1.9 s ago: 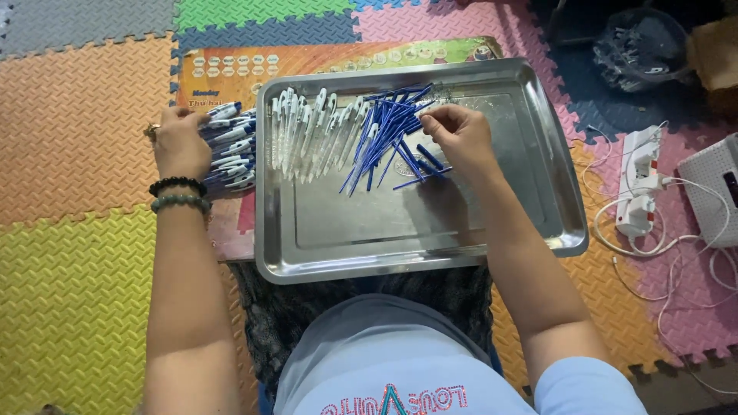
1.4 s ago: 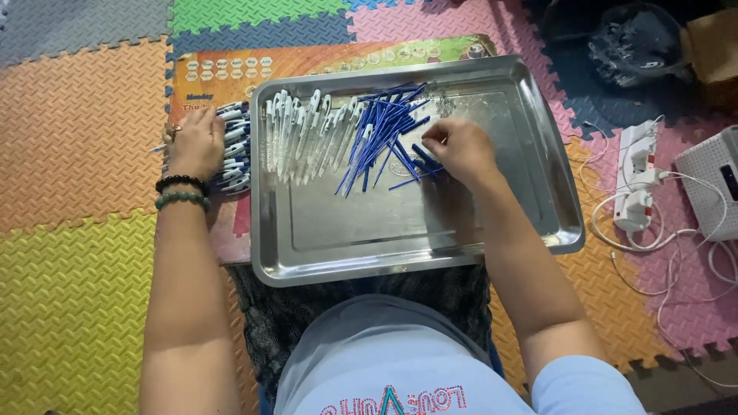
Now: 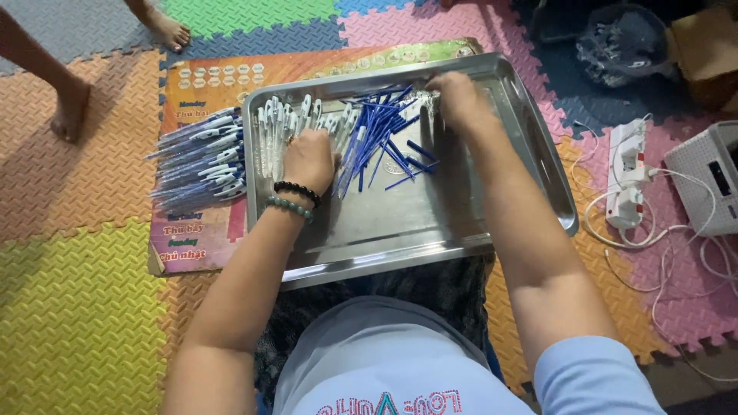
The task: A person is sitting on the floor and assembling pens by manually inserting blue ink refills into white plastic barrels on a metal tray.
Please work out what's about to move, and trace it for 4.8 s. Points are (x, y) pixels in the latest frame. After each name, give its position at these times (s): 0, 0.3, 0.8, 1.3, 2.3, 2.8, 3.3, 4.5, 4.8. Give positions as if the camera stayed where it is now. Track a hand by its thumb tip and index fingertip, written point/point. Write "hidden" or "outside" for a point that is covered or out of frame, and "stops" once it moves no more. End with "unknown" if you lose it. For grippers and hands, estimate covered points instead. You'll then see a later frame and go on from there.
clear pen barrel with white clip: (326, 134) (324, 135) (325, 135) (331, 146) (366, 172) (355, 163) (353, 165) (363, 184) (362, 181)
thin blue ink refill: hidden hidden hidden hidden hidden hidden (390, 157) (384, 129) (369, 152)
left hand: (337, 157)/(324, 150) (338, 159)/(322, 154) (338, 162)/(323, 157) (337, 165)/(329, 155) (373, 174)/(375, 145) (364, 162)/(364, 137) (363, 162)/(359, 138) (371, 183)/(377, 156) (372, 180)/(375, 152)
right hand: (439, 93)/(428, 94) (441, 105)/(438, 101) (413, 118)/(418, 110) (386, 124)/(382, 109) (374, 134)/(375, 127) (382, 148)/(380, 146) (388, 159)/(389, 150) (379, 133)/(386, 94) (374, 132)/(371, 131)

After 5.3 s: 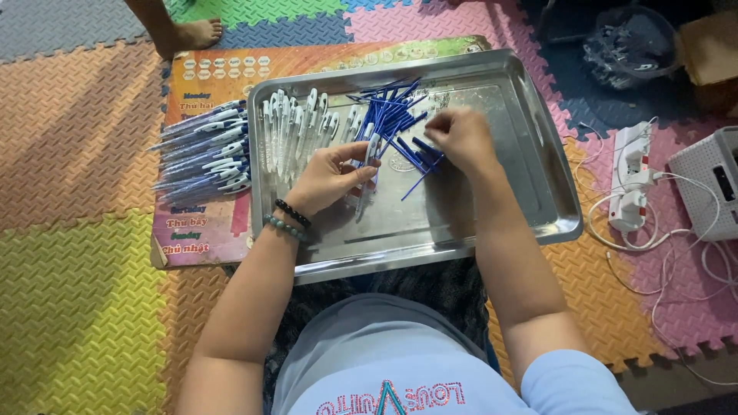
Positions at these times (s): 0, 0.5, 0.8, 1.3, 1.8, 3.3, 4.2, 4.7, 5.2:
clear pen barrel with white clip: (367, 175) (367, 178) (369, 180) (370, 182) (369, 179) (366, 171) (361, 168) (205, 108) (208, 112)
short blue pen plunger: (428, 148) (408, 128) (391, 131) (388, 136) (387, 137) (390, 130) (386, 132) hidden hidden
left hand: (375, 173)/(376, 145) (376, 174)/(377, 148) (379, 182)/(382, 153) (381, 183)/(384, 155) (376, 179)/(380, 151) (375, 169)/(379, 145) (371, 164)/(374, 136) (204, 114)/(214, 94) (199, 135)/(214, 113)
right hand: (425, 133)/(425, 127) (404, 132)/(403, 110) (397, 123)/(396, 101) (390, 125)/(389, 108) (391, 127)/(389, 115) (397, 117)/(392, 117) (390, 122)/(389, 123) (410, 106)/(411, 105) (424, 123)/(420, 120)

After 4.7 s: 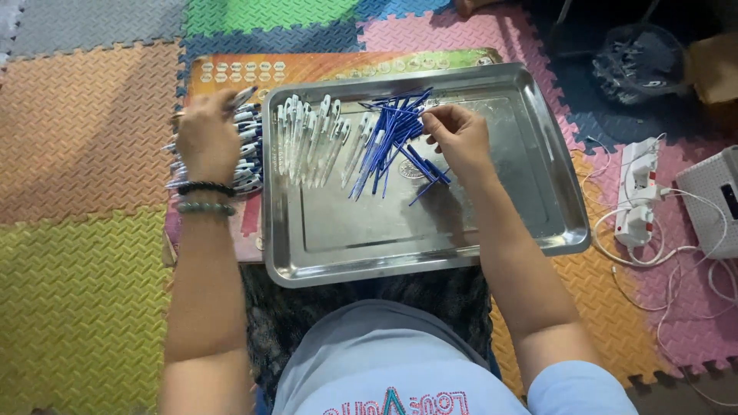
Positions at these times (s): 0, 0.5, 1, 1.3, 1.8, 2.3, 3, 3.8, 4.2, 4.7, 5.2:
clear pen barrel with white clip: hidden hidden (336, 139) (339, 142) (379, 152) (381, 162) (376, 157) (370, 155) (378, 168) stops
thin blue ink refill: hidden hidden hidden hidden hidden hidden (406, 124) (429, 112) (437, 103) (433, 108) (397, 131)
left hand: (224, 116)/(234, 97) (216, 135)/(231, 115) (337, 160)/(336, 151) (337, 159)/(332, 160) (380, 166)/(381, 148) (374, 170)/(381, 153) (374, 165)/(379, 148) (373, 170)/(371, 144) (378, 180)/(382, 157) (380, 183)/(387, 162) (381, 180)/(387, 152)
right hand: (423, 115)/(425, 114) (435, 131)/(432, 128) (418, 141)/(416, 138) (418, 141)/(420, 139) (423, 109)/(423, 112) (410, 121)/(412, 122) (411, 121)/(407, 116) (428, 111)/(440, 82) (439, 100)/(452, 73) (435, 103)/(447, 78) (398, 130)/(398, 120)

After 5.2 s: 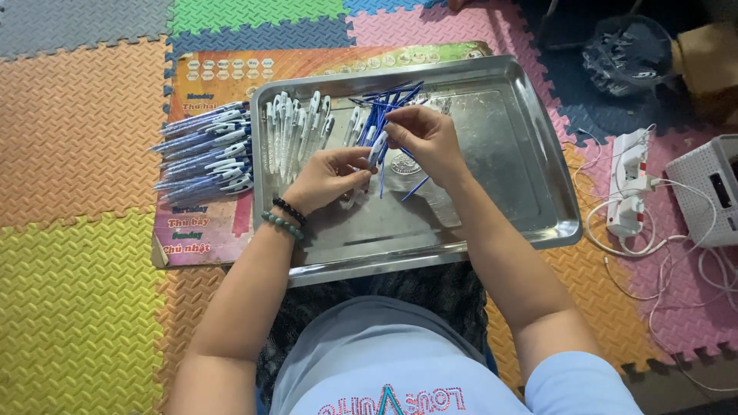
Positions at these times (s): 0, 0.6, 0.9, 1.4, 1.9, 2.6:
short blue pen plunger: hidden (432, 162) (427, 162) (413, 120) (403, 123) (398, 130)
left hand: (372, 178)/(377, 149) (364, 166)/(364, 136) (366, 167)/(364, 139) (370, 175)/(375, 148) (372, 180)/(379, 151) (373, 180)/(380, 158)
right hand: (387, 127)/(388, 116) (436, 129)/(436, 123) (424, 164)/(431, 161) (412, 119)/(414, 100) (405, 117)/(416, 105) (396, 124)/(405, 114)

